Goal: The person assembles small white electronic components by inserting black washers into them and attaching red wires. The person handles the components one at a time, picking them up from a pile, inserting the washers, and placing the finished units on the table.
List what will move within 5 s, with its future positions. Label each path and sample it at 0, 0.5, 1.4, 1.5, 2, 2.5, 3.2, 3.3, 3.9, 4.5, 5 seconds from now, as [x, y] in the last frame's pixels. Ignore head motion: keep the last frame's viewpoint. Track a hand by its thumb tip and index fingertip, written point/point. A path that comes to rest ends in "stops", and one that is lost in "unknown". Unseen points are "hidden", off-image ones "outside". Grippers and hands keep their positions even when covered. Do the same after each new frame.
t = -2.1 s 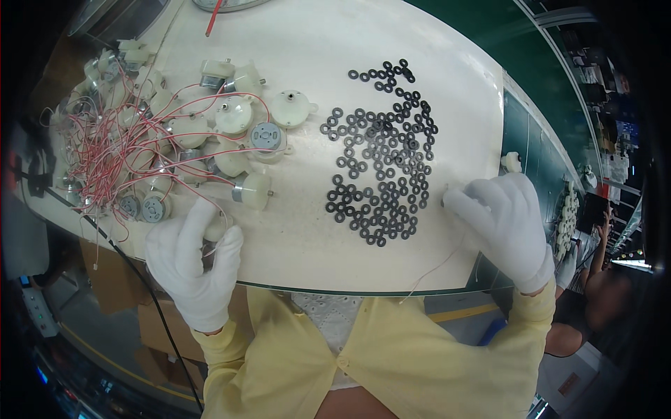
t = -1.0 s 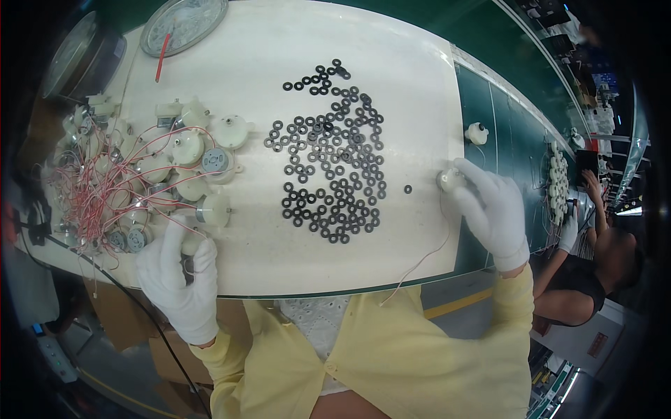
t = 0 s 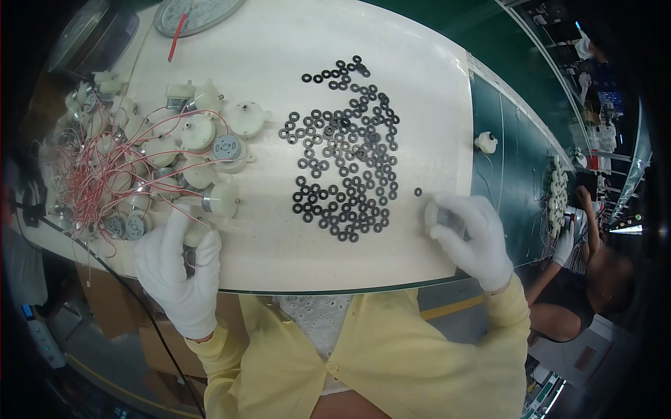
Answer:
white gear motor with red wire: [440, 216] [438, 197] [435, 217] [435, 216] [458, 195] [466, 184] [489, 168] stops
white gear motor with red wire: [195, 239] [189, 240] [186, 235] [186, 235] [188, 234] [193, 234] [167, 288] [217, 329] [316, 390] [498, 290] [447, 242]
left hand: [206, 233]/[182, 204] [216, 234]/[185, 205] [218, 236]/[187, 206] [218, 236]/[187, 206] [203, 241]/[184, 208] [216, 237]/[184, 208] [241, 298]/[206, 268] [270, 334]/[252, 301] [362, 371]/[366, 357] [237, 208]/[234, 173] [235, 219]/[230, 184]
right hand: [434, 233]/[437, 197] [437, 212]/[439, 178] [432, 230]/[439, 200] [433, 227]/[439, 198] [473, 173]/[471, 167] [480, 181]/[480, 178] [477, 225]/[491, 187] [389, 305]/[400, 251] [342, 368]/[312, 325] [493, 323]/[505, 266] [448, 246]/[441, 214]

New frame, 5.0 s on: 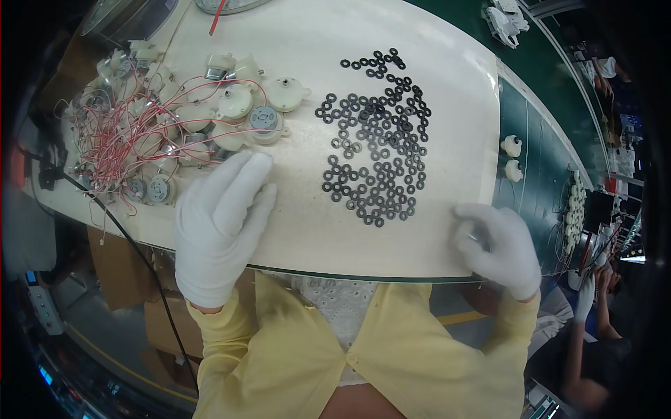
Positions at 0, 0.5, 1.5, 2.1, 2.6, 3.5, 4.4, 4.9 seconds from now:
white gear motor with red wire: [470, 237] [446, 218] [457, 219] [484, 214] [508, 198] [523, 177] stops
white gear motor with red wire: hidden [258, 191] [254, 191] [249, 191] [247, 188] [369, 298] [513, 290] [451, 207]
white gear motor with red wire: [265, 123] [265, 123] [265, 123] [265, 123] [265, 123] [265, 123] [270, 159] [273, 176]
left hand: [260, 193]/[261, 156] [263, 207]/[257, 157] [259, 205]/[250, 156] [248, 201]/[240, 156] [249, 199]/[240, 157] [376, 278]/[362, 235] [368, 145]/[368, 93] [307, 209]/[315, 177]
right hand: [468, 246]/[464, 212] [448, 229]/[443, 196] [458, 231]/[462, 214] [499, 216]/[498, 193] [497, 213]/[500, 204] [315, 321]/[332, 269] [480, 297]/[471, 267] [455, 211]/[445, 185]

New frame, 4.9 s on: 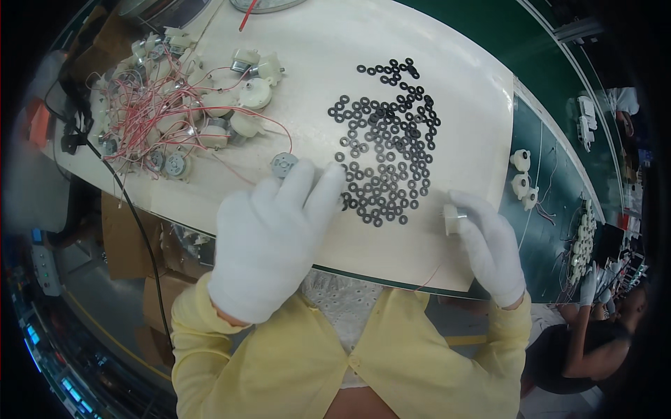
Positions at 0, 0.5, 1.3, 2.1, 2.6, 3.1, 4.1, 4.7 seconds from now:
white gear motor with red wire: [455, 219] [438, 217] [431, 225] [433, 239] [468, 229] [463, 229] [518, 186] [520, 181]
white gear motor with red wire: hidden [297, 195] [304, 194] [289, 189] [287, 191] [284, 189] [281, 188] [317, 248]
white gear motor with red wire: [284, 167] [240, 157] stops
left hand: [313, 203]/[324, 172] [288, 210]/[286, 160] [293, 210]/[291, 160] [290, 198]/[283, 157] [293, 197]/[285, 156] [288, 198]/[283, 155] [281, 197]/[279, 155] [331, 255]/[315, 208]
right hand: [459, 223]/[452, 196] [439, 227]/[438, 191] [418, 241]/[437, 208] [432, 241]/[441, 221] [487, 225]/[495, 209] [457, 234]/[468, 223] [511, 181]/[545, 151] [418, 257]/[452, 209]

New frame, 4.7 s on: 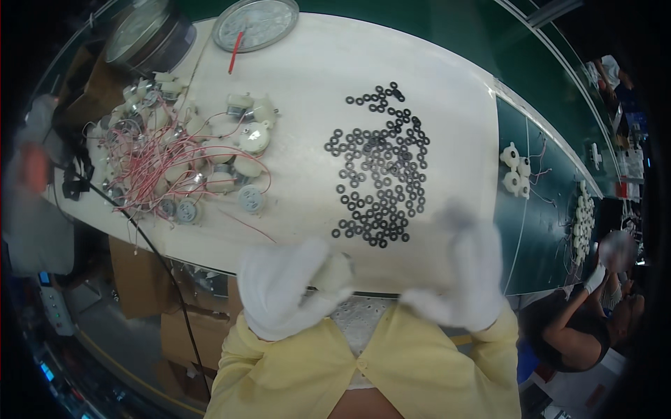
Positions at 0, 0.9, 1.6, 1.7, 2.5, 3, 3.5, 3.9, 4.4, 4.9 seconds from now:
white gear motor with red wire: [331, 272] [475, 250] [450, 229] [442, 232] [421, 250] [423, 260] [443, 229] [439, 242] [499, 217] [514, 212]
left hand: [345, 277]/[327, 239] [263, 208]/[261, 178] [266, 211]/[277, 175] [264, 202]/[274, 170] [268, 199]/[269, 169] [303, 216]/[302, 185] [303, 215]/[303, 186] [296, 215]/[300, 184] [299, 217]/[302, 192] [295, 214]/[298, 192]
right hand: [424, 268]/[449, 221] [473, 245]/[466, 235] [439, 243]/[445, 209] [443, 244]/[440, 216] [425, 256]/[420, 244] [431, 258]/[428, 255] [482, 222]/[478, 207] [435, 256]/[441, 218] [488, 232]/[504, 199] [513, 230]/[524, 210]

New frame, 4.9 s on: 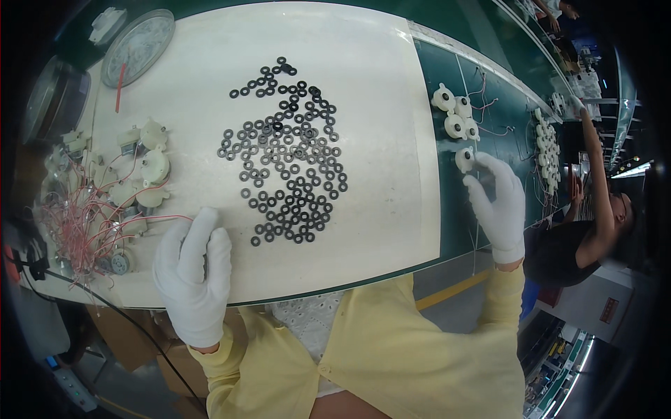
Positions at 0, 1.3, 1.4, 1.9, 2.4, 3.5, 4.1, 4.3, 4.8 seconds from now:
white gear motor with red wire: hidden [293, 340] [309, 360] [533, 267] [432, 206] [359, 196] [366, 214] [392, 187] [410, 175]
white gear motor with red wire: [153, 135] [153, 135] [153, 135] [153, 129] hidden [182, 221] stops
left hand: [217, 232]/[208, 211] [318, 356]/[315, 315] [332, 364]/[341, 321] [161, 130]/[143, 124] [202, 211]/[193, 198] [253, 290]/[226, 279] [253, 300]/[233, 286] [244, 299]/[229, 283] [226, 298]/[219, 270]
right hand: [469, 179]/[476, 155] [268, 354]/[282, 357] [297, 369]/[312, 362] [555, 245]/[549, 218] [427, 200]/[422, 172] [379, 199]/[372, 173] [388, 216]/[378, 197] [410, 179]/[402, 160] [409, 195]/[417, 161]

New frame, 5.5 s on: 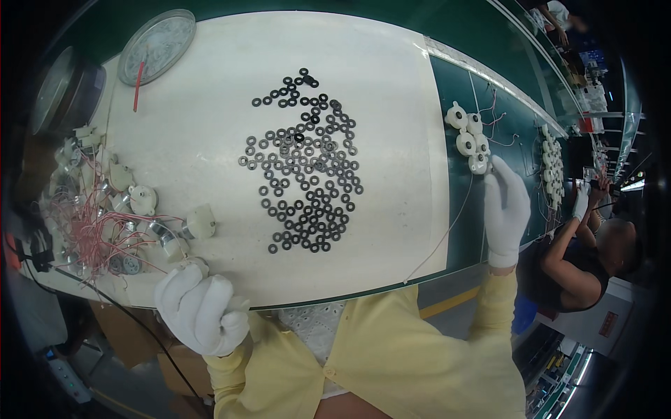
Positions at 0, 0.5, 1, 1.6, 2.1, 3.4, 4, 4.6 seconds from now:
white gear motor with red wire: hidden [245, 322] [337, 275] [419, 225] [398, 194] [388, 218] [426, 207] [486, 182]
white gear motor with red wire: [199, 222] [199, 222] [199, 222] [212, 227] [249, 291] [262, 288] [247, 280] [240, 288]
left hand: [232, 309]/[222, 280] [246, 324]/[234, 297] [370, 413]/[343, 366] [212, 228]/[195, 203] [240, 275]/[232, 268] [256, 282]/[249, 263] [249, 280]/[236, 257] [242, 294]/[218, 270]
right hand: [489, 178]/[496, 157] [505, 180]/[508, 163] [305, 366]/[332, 365] [418, 234]/[408, 196] [398, 199]/[386, 173] [388, 216]/[388, 197] [418, 223]/[430, 188] [489, 198]/[500, 173]

